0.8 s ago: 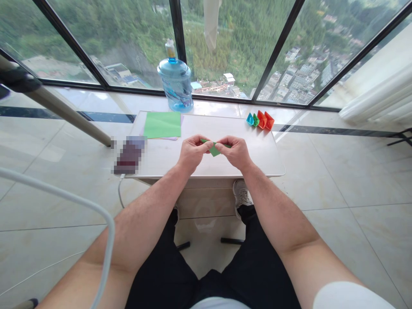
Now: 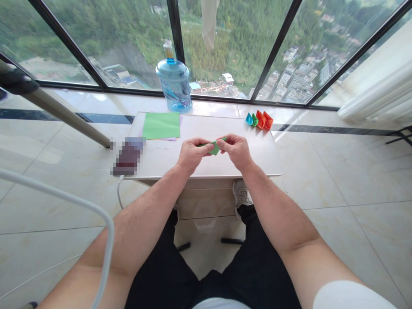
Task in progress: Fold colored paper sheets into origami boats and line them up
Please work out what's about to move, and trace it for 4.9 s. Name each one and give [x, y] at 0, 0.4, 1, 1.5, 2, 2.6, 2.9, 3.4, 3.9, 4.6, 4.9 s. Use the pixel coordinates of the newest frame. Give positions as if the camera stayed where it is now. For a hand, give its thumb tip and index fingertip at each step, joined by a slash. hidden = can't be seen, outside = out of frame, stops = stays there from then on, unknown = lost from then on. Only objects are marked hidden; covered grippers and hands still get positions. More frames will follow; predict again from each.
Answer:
folded green origami paper: [215, 148] [216, 150] [216, 151] [208, 140] [211, 140] [215, 143] [214, 146] [211, 146] [212, 146] [214, 145] [215, 143]
left hand: [217, 144]/[212, 145] [220, 147]/[213, 151] [218, 149]/[212, 154] [206, 136]/[205, 140] [213, 140]/[209, 142] [219, 146]/[217, 135] [214, 148]/[216, 137] [211, 151]/[214, 140] [211, 148]/[212, 138] [213, 148]/[212, 136] [211, 147]/[211, 135]

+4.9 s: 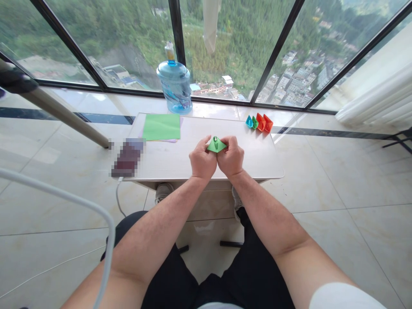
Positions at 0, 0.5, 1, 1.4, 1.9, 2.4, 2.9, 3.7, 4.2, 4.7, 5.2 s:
left hand: [212, 149]/[212, 137] [214, 145]/[215, 141] [217, 148]/[216, 131] [215, 148]/[216, 131] [216, 146]/[216, 130] [209, 144]/[207, 137] [214, 143]/[204, 135] [212, 141]/[205, 136] [217, 145]/[214, 144] [217, 143]/[213, 149] [214, 142]/[211, 147]
right hand: [220, 146]/[220, 144] [220, 145]/[222, 143] [220, 140]/[224, 139] [220, 140]/[222, 141] [222, 140]/[221, 139] [223, 140]/[220, 139] [217, 144]/[218, 142] [213, 142]/[216, 141] [219, 139]/[219, 142] [219, 136]/[220, 143] [222, 134]/[222, 142]

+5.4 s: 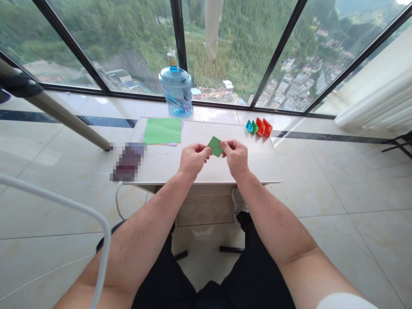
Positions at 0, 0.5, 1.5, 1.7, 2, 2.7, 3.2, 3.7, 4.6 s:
left hand: [213, 148]/[210, 152] [211, 145]/[207, 148] [209, 143]/[205, 142] [212, 147]/[209, 142] [214, 151]/[211, 145] [209, 149]/[211, 143] [208, 146]/[207, 145] [218, 152]/[210, 150] [215, 151]/[210, 148]
right hand: [220, 140]/[221, 146] [217, 143]/[219, 141] [215, 146]/[216, 145] [216, 145]/[219, 144] [215, 150]/[218, 149] [218, 146]/[216, 144] [216, 146]/[217, 140] [213, 152]/[215, 153] [217, 150]/[217, 147]

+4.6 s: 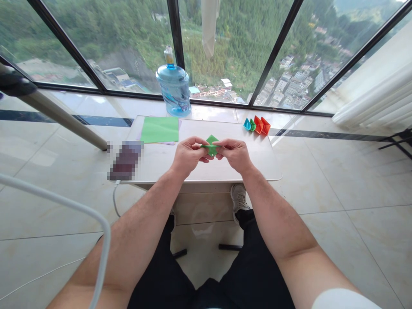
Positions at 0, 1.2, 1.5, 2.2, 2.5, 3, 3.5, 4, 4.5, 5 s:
folded green origami paper: [212, 146] [211, 145] [210, 145] [210, 142] [214, 138] [211, 148] [210, 152] stops
right hand: [214, 148]/[214, 146] [215, 145]/[216, 144] [214, 145]/[216, 145] [214, 141]/[219, 145] [207, 141]/[210, 146] [211, 148]/[213, 153] [215, 151]/[211, 147] [217, 154]/[212, 152] [210, 152]/[210, 154] [209, 151]/[214, 155]

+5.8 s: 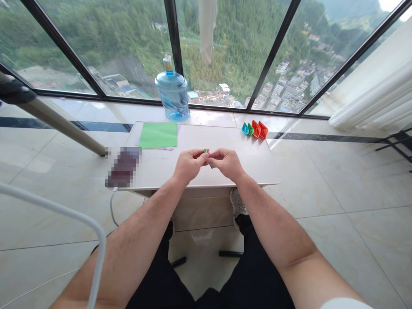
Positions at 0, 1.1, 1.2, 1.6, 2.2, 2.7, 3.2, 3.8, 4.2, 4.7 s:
right hand: [203, 160]/[208, 160] [212, 154]/[212, 158] [213, 154]/[213, 157] [215, 153]/[213, 154] [215, 154]/[213, 153] [215, 154]/[212, 151] [214, 154]/[212, 152] [215, 154]/[212, 152] [213, 151]/[214, 150] [211, 151]/[212, 154]

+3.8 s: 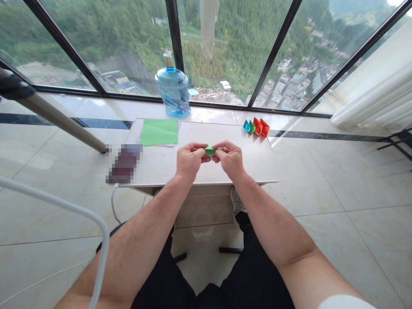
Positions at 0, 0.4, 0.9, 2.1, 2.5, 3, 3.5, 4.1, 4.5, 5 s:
left hand: [208, 150]/[208, 147] [214, 149]/[208, 143] [218, 152]/[212, 150] [213, 153]/[208, 148] [214, 154]/[208, 150] [211, 149]/[206, 148] [212, 152]/[207, 151] [205, 153]/[206, 154] [206, 152]/[207, 157] [205, 156]/[206, 158]
right hand: [216, 151]/[213, 149] [214, 148]/[216, 147] [212, 148]/[213, 151] [209, 153]/[211, 150] [208, 153]/[212, 152] [208, 150]/[209, 151] [210, 150]/[208, 155] [211, 152]/[211, 157] stops

